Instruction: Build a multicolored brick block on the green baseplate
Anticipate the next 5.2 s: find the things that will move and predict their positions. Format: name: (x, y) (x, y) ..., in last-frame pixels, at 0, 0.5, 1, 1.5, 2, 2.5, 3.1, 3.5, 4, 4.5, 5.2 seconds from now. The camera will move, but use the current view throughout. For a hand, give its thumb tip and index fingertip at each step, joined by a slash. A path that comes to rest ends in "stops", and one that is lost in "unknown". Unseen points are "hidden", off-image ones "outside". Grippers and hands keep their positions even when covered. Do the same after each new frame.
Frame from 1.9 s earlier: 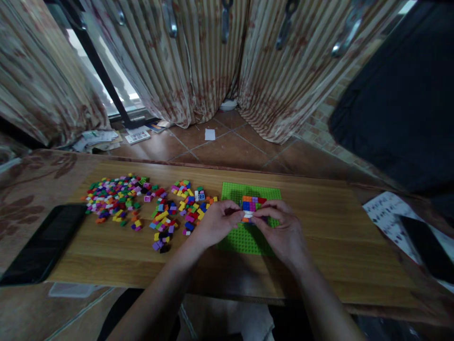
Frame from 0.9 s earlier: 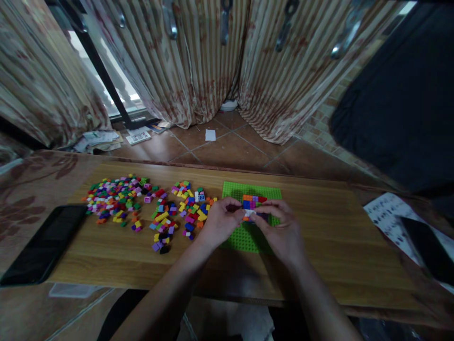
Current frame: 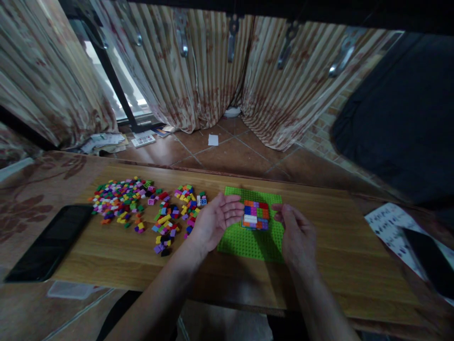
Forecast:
long yellow brick: hidden hidden hidden hidden hidden hidden hidden hidden (234, 216) (245, 224) (251, 223)
left hand: (225, 193)/(240, 201) (213, 199)/(228, 198) (219, 198)/(224, 211) (168, 205)/(174, 207) (165, 213)/(170, 212) (191, 209)/(194, 209) (191, 201)/(193, 193) (191, 202)/(195, 193) (231, 224)/(237, 215) (245, 230)/(246, 222) (246, 224)/(245, 225)
right hand: (284, 206)/(274, 209) (303, 206)/(292, 205) (293, 211)/(286, 213) (273, 218)/(272, 221) (274, 211)/(272, 216) (272, 212)/(270, 218) (272, 212)/(268, 217) (276, 211)/(271, 216) (277, 208)/(270, 213) (273, 209)/(267, 218) (257, 218)/(259, 212)

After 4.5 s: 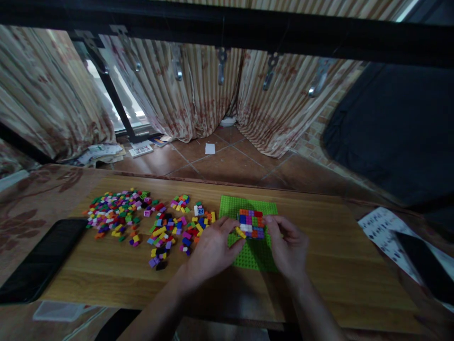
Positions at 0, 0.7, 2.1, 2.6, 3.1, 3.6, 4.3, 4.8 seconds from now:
long yellow brick: (160, 231) (160, 231) (160, 231) (160, 231) (160, 231) hidden hidden (239, 228)
left hand: (241, 240)/(242, 231) (242, 233)/(241, 234) (232, 238)/(241, 218) (234, 243)/(245, 226) (215, 223)/(226, 212) (154, 237)/(156, 236) (172, 221)/(169, 225) (240, 232)/(246, 233)
right hand: (267, 218)/(262, 226) (252, 227)/(254, 221) (271, 212)/(263, 210) (268, 214)/(261, 211) (257, 226)/(251, 218) (239, 229)/(234, 224) (265, 219)/(261, 215) (243, 233)/(242, 228)

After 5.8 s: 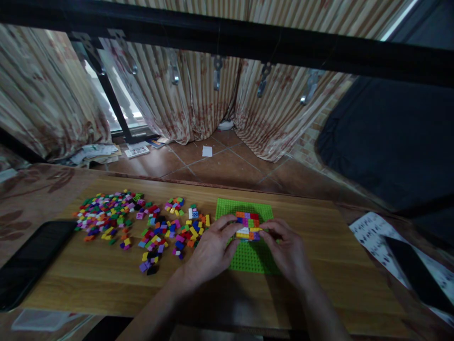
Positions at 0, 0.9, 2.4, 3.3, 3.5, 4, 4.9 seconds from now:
long yellow brick: (208, 220) (208, 220) (208, 219) (219, 216) (233, 222) (256, 235) (248, 236)
left hand: (237, 240)/(247, 229) (240, 247)/(252, 231) (206, 223)/(209, 213) (223, 223)/(221, 214) (238, 228)/(234, 223) (245, 233)/(240, 240) (239, 236)/(246, 234)
right hand: (260, 231)/(258, 231) (256, 231)/(256, 232) (267, 221)/(267, 226) (272, 222)/(270, 224) (255, 237)/(255, 228) (254, 238)/(253, 231) (257, 230)/(259, 233)

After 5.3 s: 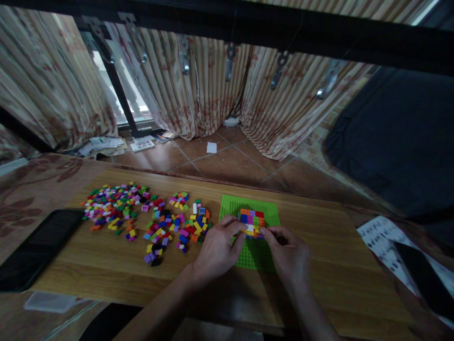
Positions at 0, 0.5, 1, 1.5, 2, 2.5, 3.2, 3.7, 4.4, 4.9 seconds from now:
small dark green brick: hidden hidden hidden hidden hidden hidden hidden (219, 244) (257, 233) (249, 241)
left hand: (243, 234)/(251, 232) (244, 235)/(252, 232) (244, 235)/(251, 230) (242, 233)/(250, 227) (203, 203)/(205, 195) (185, 194)/(187, 188) (182, 195)/(183, 190) (192, 200)/(194, 195) (237, 227)/(239, 226) (250, 239)/(249, 249)
right hand: (262, 228)/(263, 232) (260, 227)/(264, 231) (260, 224)/(262, 231) (268, 220)/(267, 232) (288, 229)/(273, 235) (216, 249)/(209, 249) (201, 244)/(197, 240) (220, 245)/(211, 241) (258, 238)/(258, 224) (248, 244)/(249, 227)

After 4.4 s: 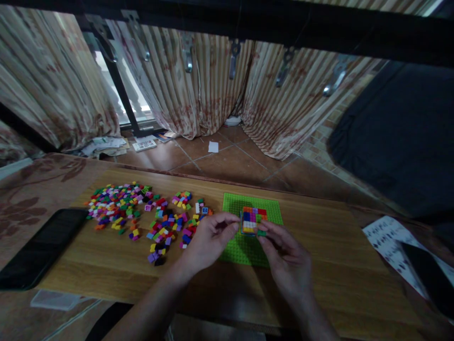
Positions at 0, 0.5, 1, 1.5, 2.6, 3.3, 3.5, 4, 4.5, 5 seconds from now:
small dark green brick: (261, 233) (253, 241) (266, 231) (259, 231) stops
left hand: (240, 226)/(242, 226) (254, 239)/(253, 249) (247, 234)/(249, 235) (244, 232)/(245, 218) (231, 220)/(233, 213) (190, 190)/(191, 187) (188, 191)/(189, 189) (188, 192)/(187, 189) (190, 193)/(188, 190) (157, 184)/(156, 181)
right hand: (261, 238)/(261, 224) (252, 244)/(252, 227) (271, 234)/(267, 231) (263, 233)/(260, 231) (282, 227)/(281, 224) (224, 252)/(218, 251) (222, 244)/(216, 242) (213, 236)/(208, 222) (203, 237)/(201, 230) (205, 242)/(199, 234)

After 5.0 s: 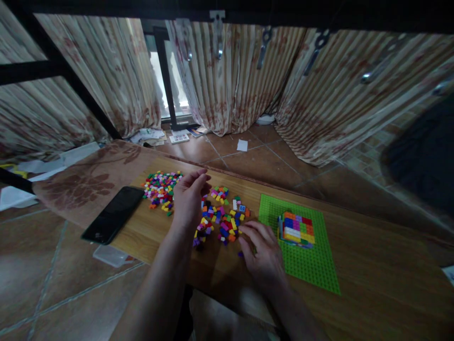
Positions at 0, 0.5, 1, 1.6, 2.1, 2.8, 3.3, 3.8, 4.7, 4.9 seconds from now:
small lime green brick: hidden hidden hidden hidden hidden (277, 232) (283, 238) (288, 242) (312, 241) (312, 241)
left hand: (210, 175)/(207, 172) (197, 174)/(195, 171) (194, 182)/(196, 184) (226, 203)/(227, 199) (234, 205)/(237, 204) (281, 234)/(281, 216) (288, 234)/(289, 228) (295, 240)/(293, 237) (284, 229)/(288, 219) (284, 230)/(288, 216)
right hand: (243, 237)/(238, 229) (239, 239)/(234, 235) (243, 235)/(239, 232) (243, 240)/(236, 238) (258, 238)/(249, 233) (281, 238)/(274, 229) (286, 241)/(279, 231) (292, 247)/(285, 246) (315, 245)/(311, 246) (315, 245)/(310, 247)

